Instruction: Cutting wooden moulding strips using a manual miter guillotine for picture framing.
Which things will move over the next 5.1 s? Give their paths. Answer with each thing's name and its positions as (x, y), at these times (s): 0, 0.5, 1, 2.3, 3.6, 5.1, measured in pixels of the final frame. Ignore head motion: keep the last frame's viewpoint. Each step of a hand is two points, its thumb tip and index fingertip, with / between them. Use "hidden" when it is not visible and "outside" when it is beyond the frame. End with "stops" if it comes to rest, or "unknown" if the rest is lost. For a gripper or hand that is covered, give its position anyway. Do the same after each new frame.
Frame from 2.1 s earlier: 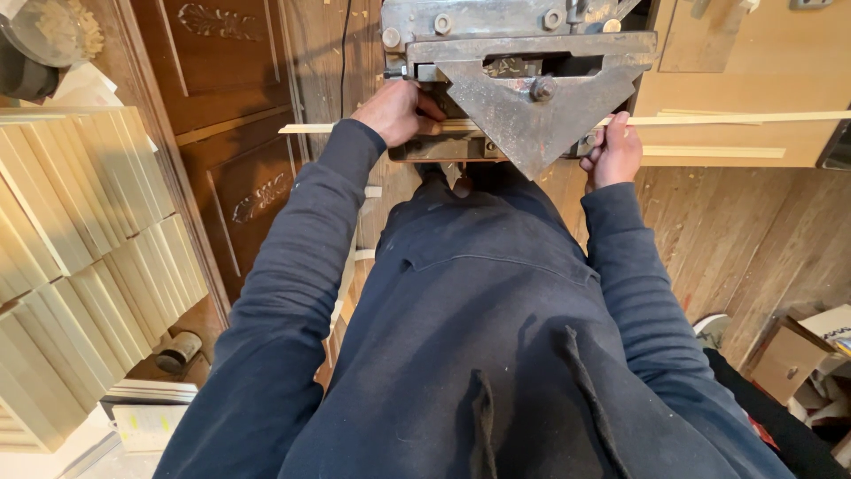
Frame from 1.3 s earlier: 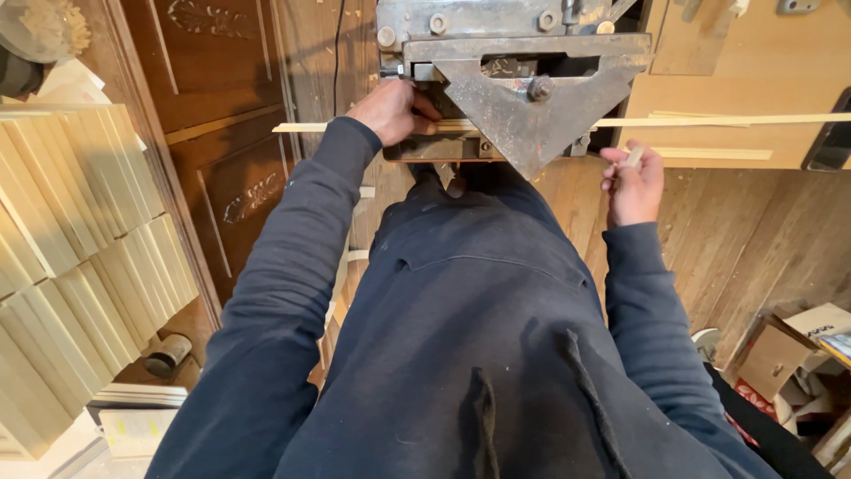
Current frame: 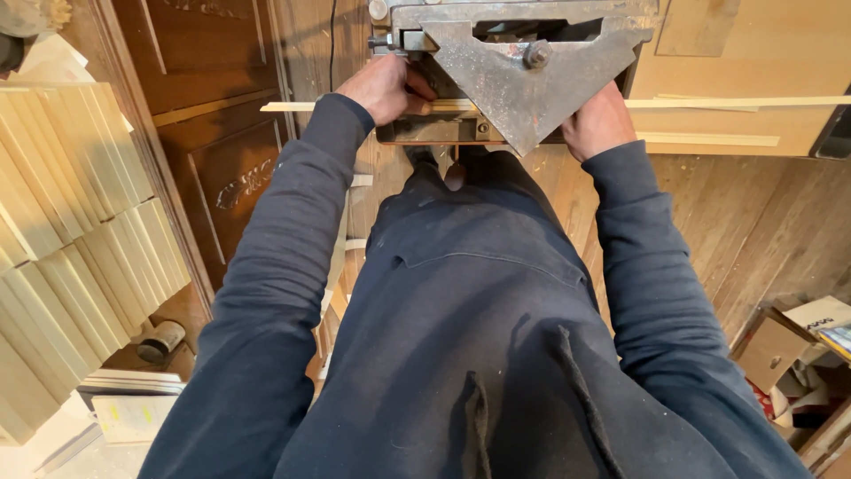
long pale wooden moulding strip: (652, 104) (646, 102) (648, 99) (646, 81) (640, 79) (652, 79)
right hand: (558, 103)/(561, 80) (530, 117)/(536, 101) (529, 115)/(533, 100) (539, 111)/(536, 81) (542, 103)/(541, 89) (538, 105)/(547, 84)

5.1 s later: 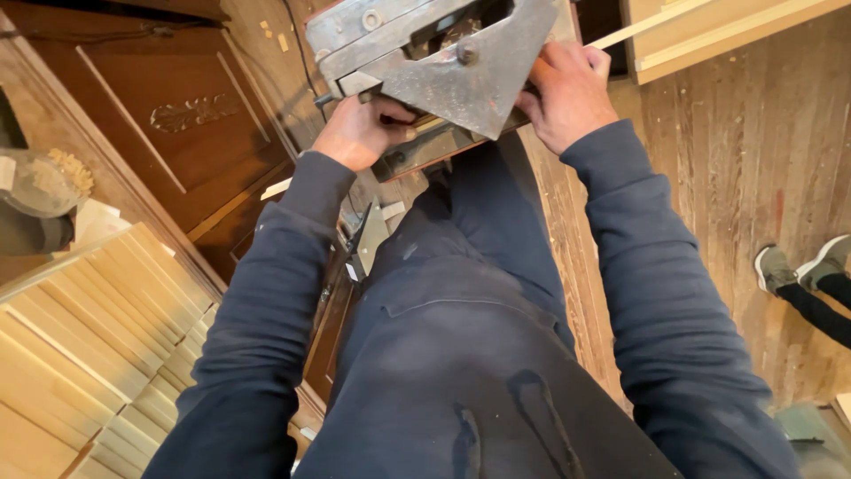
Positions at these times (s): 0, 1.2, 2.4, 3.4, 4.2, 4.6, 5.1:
long pale wooden moulding strip: (632, 31) (619, 45) (636, 51) (709, 3) (683, 18) (692, 19) (691, 10)
short wooden moulding strip: (282, 186) (278, 184) (291, 186) (293, 191) (298, 188) (301, 189) (291, 191)
right hand: (516, 100)/(518, 76) (517, 108)/(510, 81) (529, 114)/(511, 86) (585, 60)/(582, 49) (469, 147)/(471, 153) (479, 146)/(474, 146) (474, 157)/(472, 157)

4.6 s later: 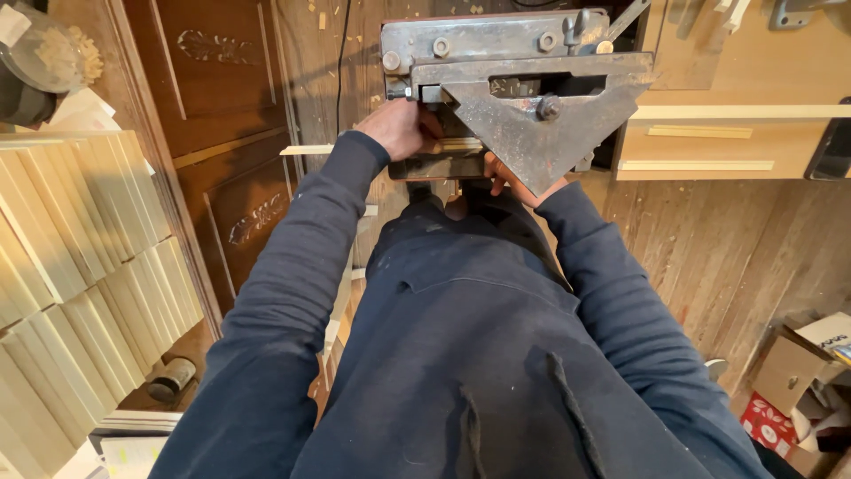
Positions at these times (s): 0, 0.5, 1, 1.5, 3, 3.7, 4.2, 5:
long pale wooden moulding strip: (691, 112) (693, 104) (677, 112) (652, 139) (569, 179) (645, 163) (702, 106) (728, 82)
short wooden moulding strip: (322, 149) (313, 148) (315, 148) (328, 145) (372, 147) (367, 139) (327, 144) (321, 140)
left hand: (432, 144)/(435, 128) (429, 145)/(430, 127) (422, 132)/(428, 123) (419, 150)/(407, 138) (307, 149)/(302, 137) (223, 157)/(219, 138) (418, 133)/(421, 126) (420, 136)/(422, 128)
right hand: (495, 162)/(489, 161) (490, 168)/(487, 169) (432, 191)/(434, 150) (427, 168)/(442, 136) (432, 178)/(437, 147) (432, 168)/(439, 134) (421, 167)/(436, 121) (418, 168)/(434, 117)

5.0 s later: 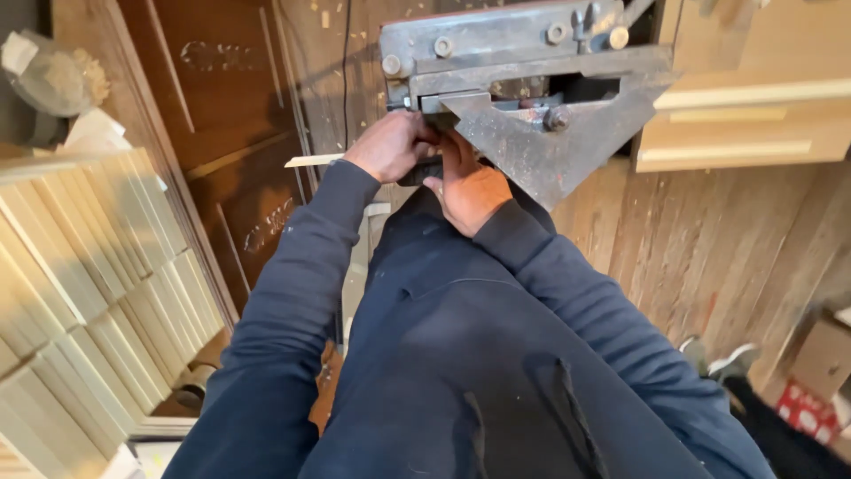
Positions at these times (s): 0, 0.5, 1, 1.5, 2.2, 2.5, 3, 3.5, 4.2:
long pale wooden moulding strip: (738, 94) (723, 70) (738, 55) (681, 95) (644, 126) (638, 132) (627, 144) (617, 150) (668, 142)
short wooden moulding strip: (332, 158) (318, 152) (415, 140) (416, 144) (411, 149) stops
left hand: (429, 150)/(430, 142) (431, 140)/(428, 135) (406, 138)/(390, 141) (401, 145)/(389, 150) (385, 155)/(380, 154) stops
right hand: (427, 182)/(441, 133) (428, 171)/(450, 125) (434, 161)/(445, 127) (435, 167)/(444, 134) stops

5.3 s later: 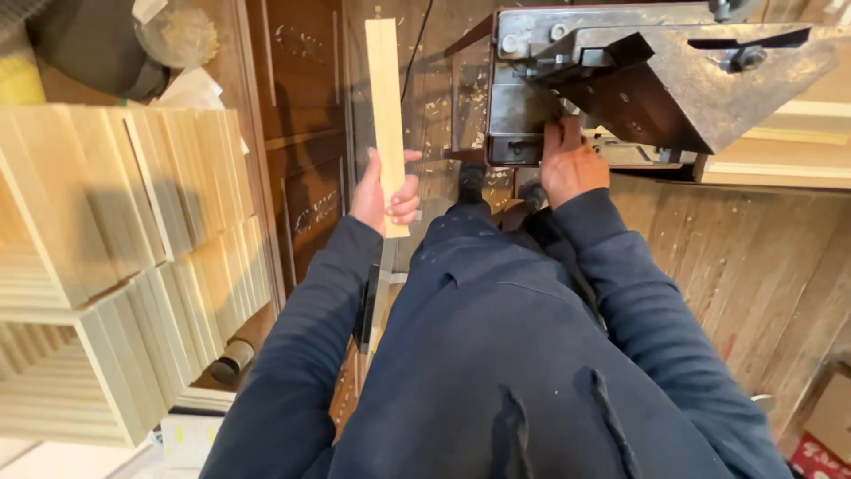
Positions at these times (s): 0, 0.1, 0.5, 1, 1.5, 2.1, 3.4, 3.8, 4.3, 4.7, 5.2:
long pale wooden moulding strip: (811, 114) (811, 114) (811, 114) (811, 114) (811, 114) (811, 114) outside outside outside outside outside
short wooden moulding strip: (388, 128) (386, 130) (506, 204) (661, 195) (672, 215) (690, 198) (780, 214) (763, 160) (772, 157) (764, 150) (748, 147)
short wooden moulding strip: hidden hidden hidden (675, 205) outside (771, 163) (764, 167) stops
small wood offcut: hidden hidden (563, 218) (620, 236) (821, 215) (734, 190) hidden hidden hidden hidden hidden
left hand: (367, 150)/(418, 160) (366, 148)/(418, 158) (456, 220)/(458, 223) (616, 226)/(602, 194) (626, 226)/(615, 222) (654, 225)/(645, 221) (708, 207)/(716, 191) (697, 167)/(711, 134) (708, 156)/(712, 134) (707, 144)/(710, 130) (675, 181)/(664, 165)
right hand: (554, 148)/(553, 133) (555, 147)/(554, 135) (553, 208)/(545, 198) (645, 201)/(622, 189) outside/(850, 209) (766, 164)/(750, 175) (797, 122)/(798, 114) (797, 151)/(770, 141) (802, 141)/(778, 132) (801, 141)/(780, 131) (784, 140)/(766, 132)

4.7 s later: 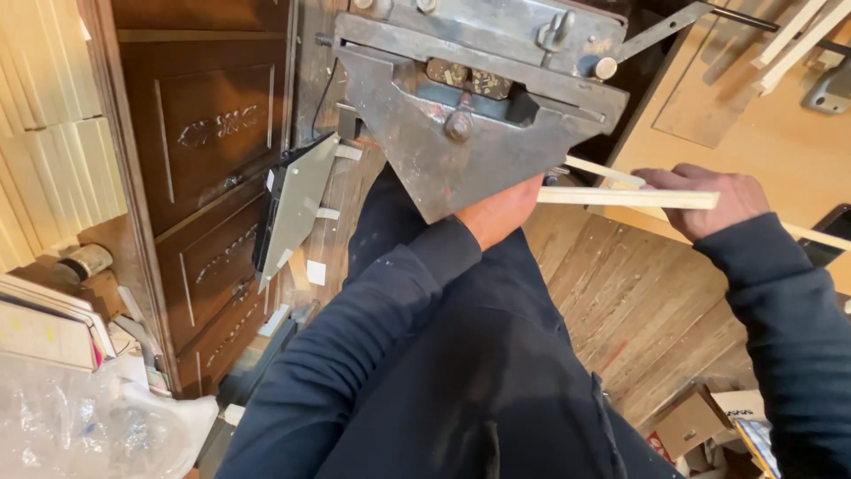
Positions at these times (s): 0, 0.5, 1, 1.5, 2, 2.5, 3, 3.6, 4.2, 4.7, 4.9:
long pale wooden moulding strip: (778, 225) (797, 222) (794, 215) (788, 210) (792, 215) (796, 218) (806, 219) (796, 215) (790, 219) (801, 217) (801, 217)
short wooden moulding strip: (592, 196) (609, 181) (595, 177) (590, 179) (597, 183) stops
left hand: (535, 170)/(545, 153) (526, 198)/(524, 175) (525, 173)/(526, 155) (525, 171)/(527, 158) (523, 177)/(522, 164) (524, 181)/(519, 173) (520, 180)/(517, 171) (520, 180)/(517, 170) stops
right hand: (655, 192)/(642, 173) (644, 185)/(633, 169) (570, 173)/(567, 167) (565, 163)/(574, 168) (571, 165)/(578, 170) (571, 168)/(578, 171) (576, 167)/(581, 177) (568, 166)/(578, 180) (565, 167)/(582, 184) stops

